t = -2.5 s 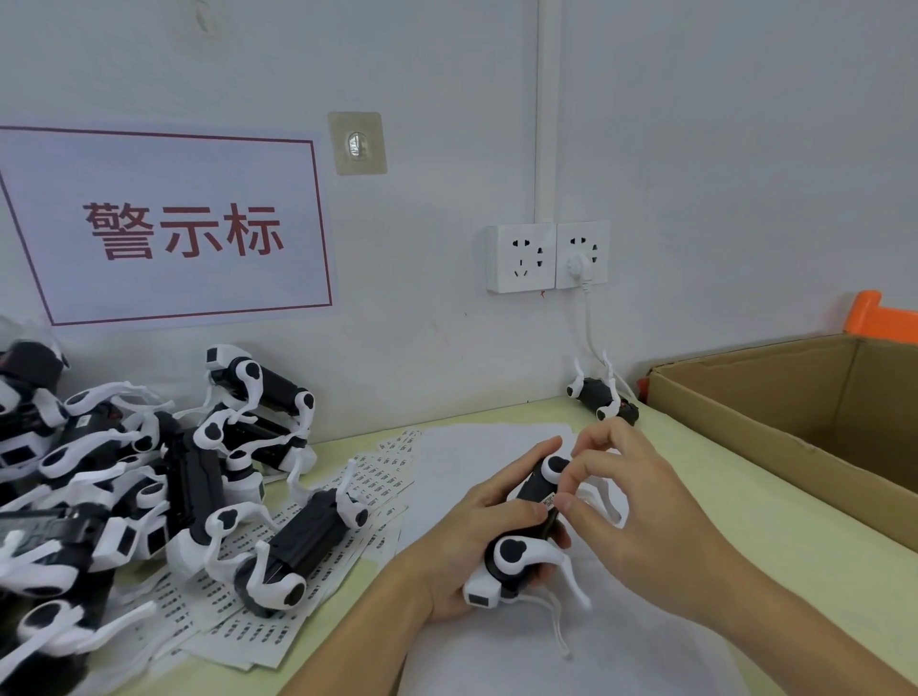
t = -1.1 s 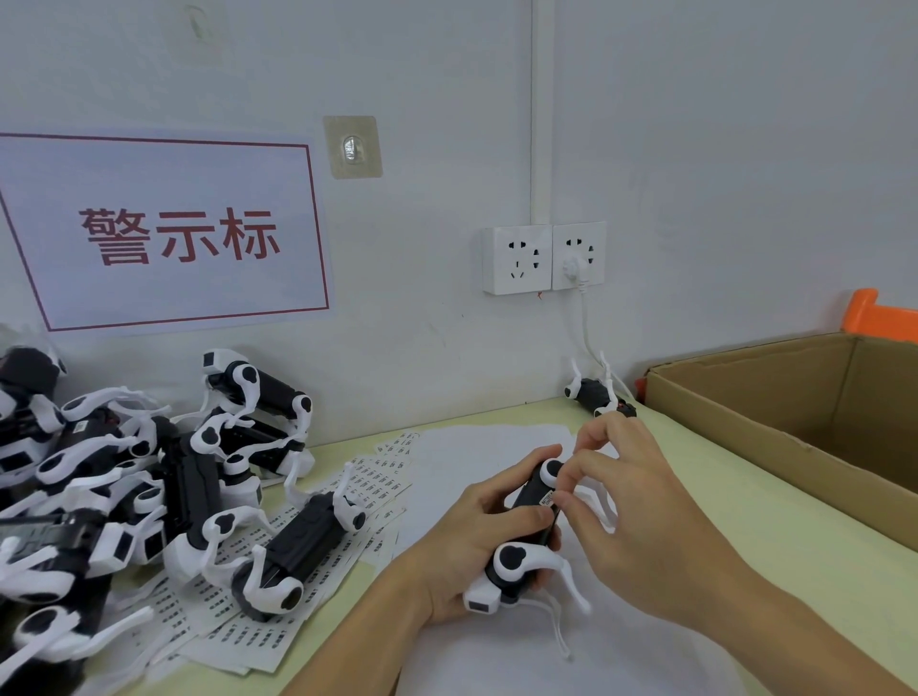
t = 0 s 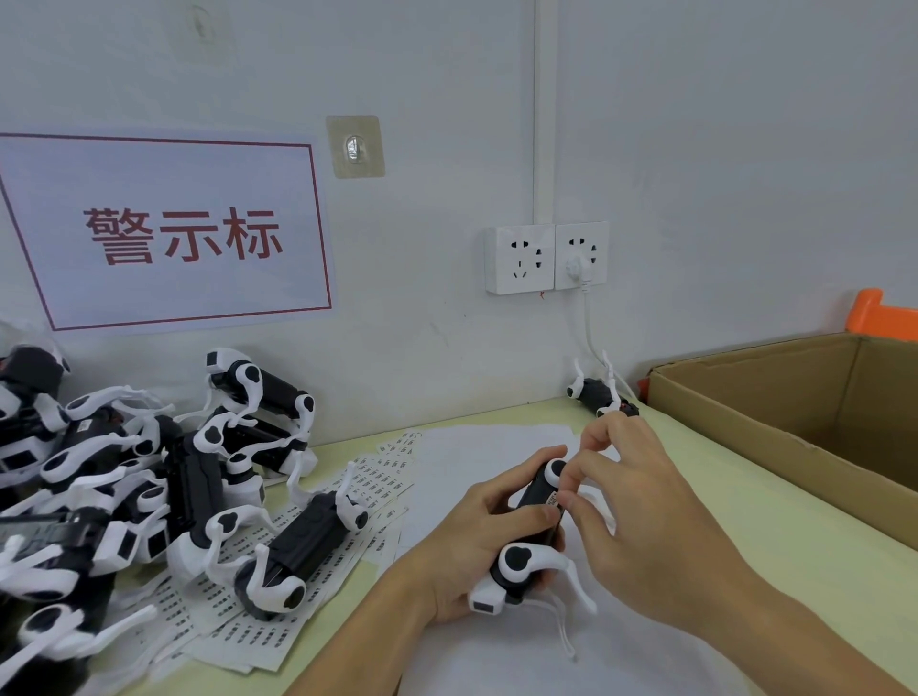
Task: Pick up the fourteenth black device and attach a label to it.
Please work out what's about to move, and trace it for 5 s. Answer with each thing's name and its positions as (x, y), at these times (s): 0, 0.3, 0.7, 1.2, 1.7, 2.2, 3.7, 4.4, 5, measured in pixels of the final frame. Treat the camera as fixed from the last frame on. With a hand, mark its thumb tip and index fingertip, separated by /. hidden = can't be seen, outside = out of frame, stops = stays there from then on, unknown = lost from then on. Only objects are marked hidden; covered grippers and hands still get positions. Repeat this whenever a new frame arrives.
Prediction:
black and white robot dog toy: (525, 535) (525, 536) (526, 537) (529, 538) (516, 522) (504, 519) (520, 539) stops
small white label: (552, 498) (553, 496) (548, 493) (541, 489) (535, 485) hidden (544, 507) (546, 508) hidden
left hand: (562, 514)/(573, 453) (562, 506)/(571, 450) (559, 505)/(571, 450) (560, 511)/(575, 450) (534, 460)/(556, 457) (518, 451)/(550, 439) (544, 518)/(570, 458) (539, 495)/(576, 459) (539, 481)/(573, 458)
right hand: (567, 499)/(565, 503) (569, 501)/(568, 503) (570, 503)/(576, 501) (566, 515)/(575, 512) (566, 485)/(536, 463) (554, 504)/(501, 479) (547, 508)/(531, 501) (540, 526)/(534, 500) (537, 507)/(521, 491)

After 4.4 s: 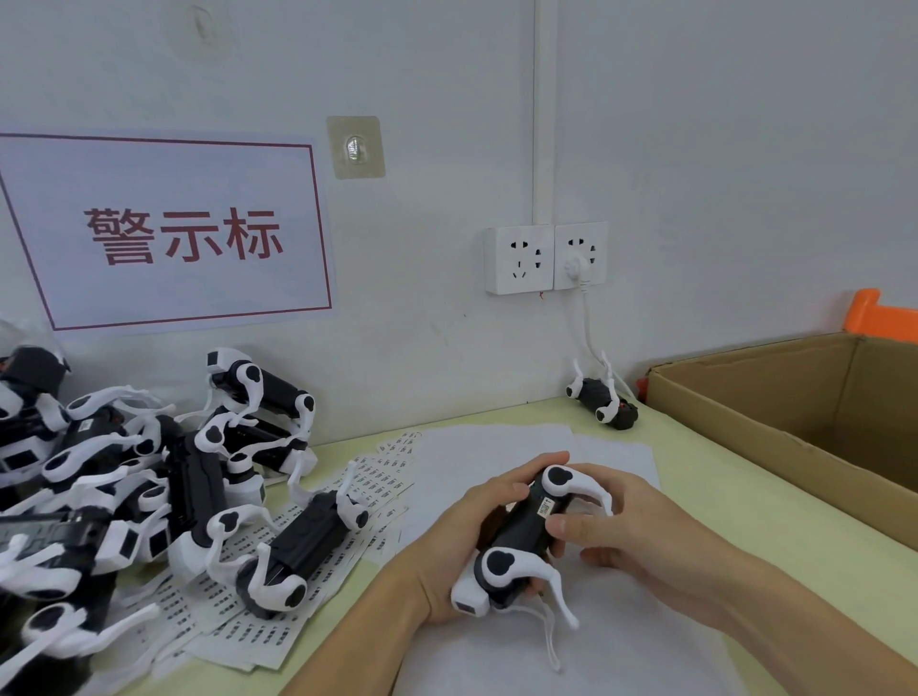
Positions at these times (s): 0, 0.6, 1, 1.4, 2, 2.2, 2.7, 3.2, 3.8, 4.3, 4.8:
black and white robot dog toy: (522, 537) (522, 540) (531, 520) (547, 480) (541, 484) (541, 483) (549, 464) (542, 462) (548, 462) (542, 463) (604, 443)
small white label: (545, 507) hidden hidden hidden (565, 483) (563, 479) (570, 470) (563, 467) (570, 462) (564, 466) hidden
left hand: (538, 493)/(574, 458) (537, 480)/(572, 457) (533, 467)/(549, 425) (526, 482)/(525, 460) (514, 492)/(514, 462) (515, 490)/(514, 458) (489, 444)/(513, 453) (483, 443)/(507, 449) (489, 441)/(505, 452) (477, 444)/(503, 449) (463, 457)/(496, 474)
right hand: (538, 524)/(533, 499) (536, 505)/(520, 490) (559, 510)/(545, 474) (563, 471)/(575, 464) (571, 503)/(557, 472) (573, 492)/(559, 466) (579, 488)/(571, 443) (578, 488)/(566, 444) (588, 477)/(567, 445) (578, 482)/(566, 446) (650, 443)/(643, 457)

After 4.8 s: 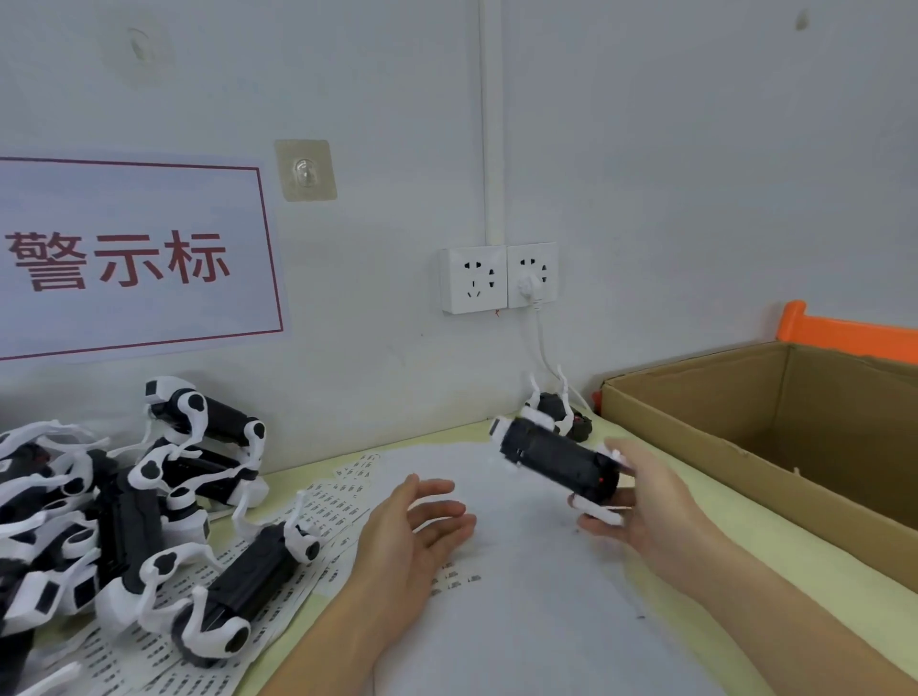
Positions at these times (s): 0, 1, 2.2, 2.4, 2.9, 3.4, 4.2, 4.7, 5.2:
glossy white label sheet: (531, 631) (531, 631) (486, 636) (503, 633) (495, 615) (513, 607) (518, 608) stops
left hand: (420, 479)/(452, 495) (391, 454)/(417, 441) (488, 607)/(468, 548) (518, 586)/(505, 526) (487, 510)/(493, 512) (514, 507)/(518, 512) (502, 521)/(503, 540) (512, 518)/(507, 526) (511, 511)/(502, 525)
right hand: (600, 458)/(592, 472) (557, 539)/(542, 555) (501, 535)/(486, 528) (503, 550)/(506, 574) (521, 557)/(516, 573) (531, 520)/(535, 544) (526, 533)/(519, 553) (523, 523)/(534, 559) (518, 519)/(543, 559)

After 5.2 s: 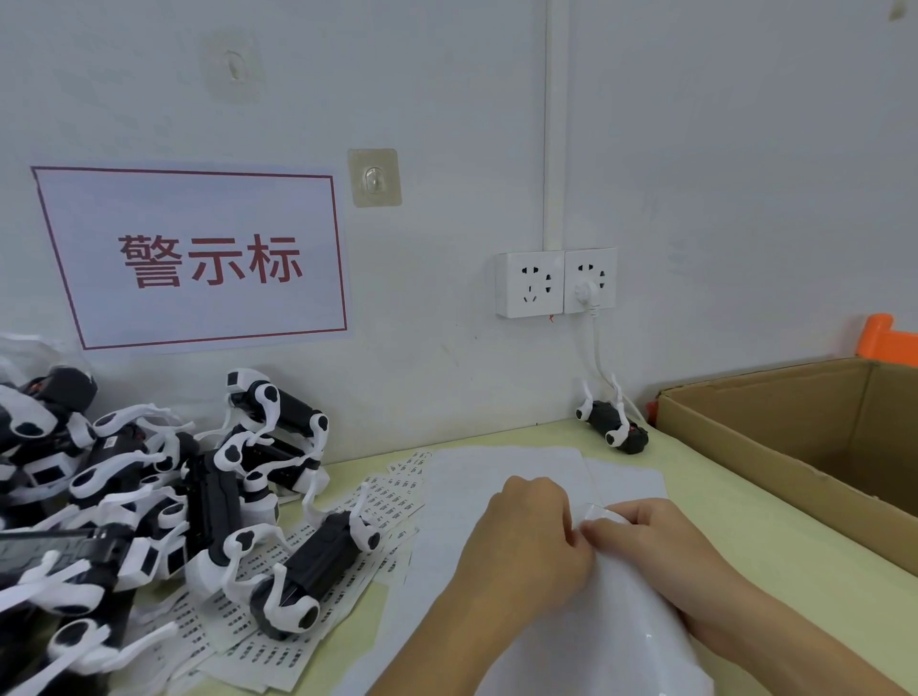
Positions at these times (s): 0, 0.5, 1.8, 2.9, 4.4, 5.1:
glossy white label sheet: (581, 620) (581, 622) (580, 619) (569, 611) (577, 615) (559, 582)
left hand: (569, 518)/(559, 531) (563, 521)/(560, 531) (561, 509)/(558, 540) (568, 511)/(586, 523) (567, 518)/(576, 536) (546, 466)/(542, 459)
right hand: (576, 526)/(601, 569) (573, 533)/(598, 568) (583, 539)/(597, 564) (576, 520)/(587, 545) (572, 529)/(593, 556) (611, 499)/(588, 509)

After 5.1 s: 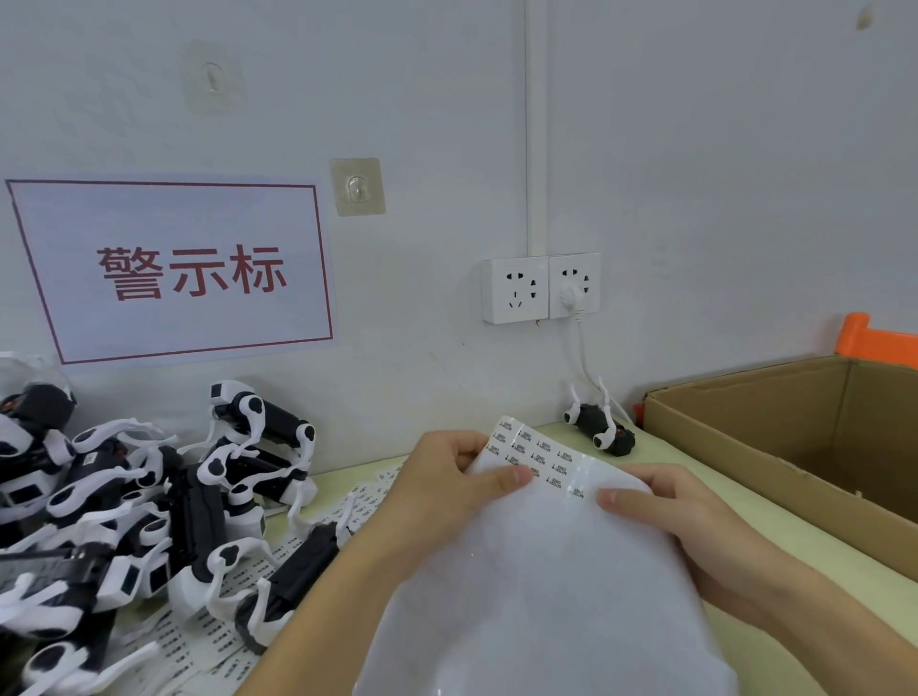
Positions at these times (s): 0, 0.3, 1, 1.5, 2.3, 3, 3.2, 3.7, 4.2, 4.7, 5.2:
glossy white label sheet: (545, 588) (562, 595) (567, 595) (572, 600) (570, 606) (563, 606) (557, 604) (559, 602) (563, 605) (547, 610) (547, 610)
small white label: hidden hidden hidden hidden hidden hidden hidden hidden hidden (553, 490) (574, 513)
left hand: (531, 472)/(527, 465) (547, 468)/(505, 414) (574, 478)/(594, 482) (574, 487)/(588, 500) (567, 493)/(578, 518) (569, 498)/(582, 510) (561, 497)/(577, 504) (559, 492)/(576, 497) (509, 489)/(526, 495) (550, 473)/(530, 498) (563, 499)/(531, 519)
right hand: (594, 504)/(573, 514) (600, 501)/(589, 509) (584, 484)/(569, 499) (577, 487)/(579, 524) (581, 492)/(593, 521) (578, 494)/(588, 529) (581, 493)/(573, 518) (584, 494)/(576, 519) (621, 529)/(629, 559) (577, 503)/(563, 540) (580, 515)/(577, 536)

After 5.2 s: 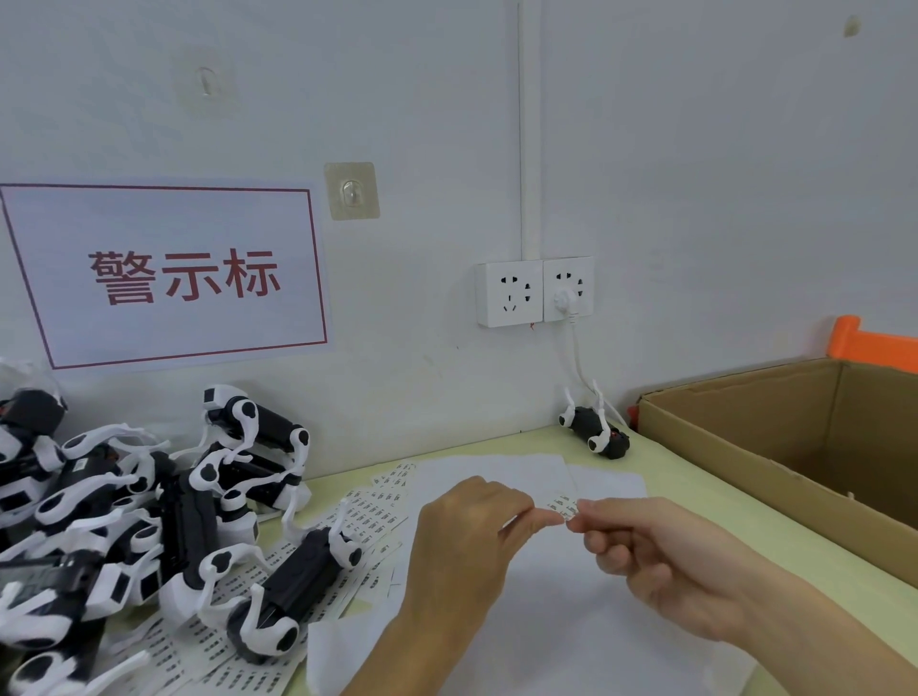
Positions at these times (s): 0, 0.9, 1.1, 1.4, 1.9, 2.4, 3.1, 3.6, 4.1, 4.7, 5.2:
black and white robot dog toy: (297, 581) (297, 581) (297, 581) (315, 551) (347, 497) (487, 488) (525, 496) (501, 546) (497, 545) (526, 551) (527, 552)
small white label: (568, 517) (585, 478) (578, 490) (572, 493) (574, 470) (579, 439) (596, 446) (546, 474) (571, 475) (551, 522) (549, 523)
left hand: (557, 503)/(525, 523) (496, 458)/(492, 486) (417, 441)/(392, 431) (350, 546)/(338, 514) (393, 416)/(365, 418) (463, 439)/(455, 445) (520, 469)/(504, 435) (518, 575)/(510, 543) (530, 547)/(518, 538) (571, 560)/(557, 466) (559, 556)/(554, 466)
right hand: (574, 518)/(571, 540) (594, 478)/(583, 495) (599, 473)/(579, 504) (596, 491)/(569, 508) (578, 500)/(565, 483) (518, 549)/(579, 439) (552, 494)/(595, 446) (529, 540)/(539, 480) (577, 480)/(569, 488) (560, 513)/(555, 531) (557, 512)/(551, 534)

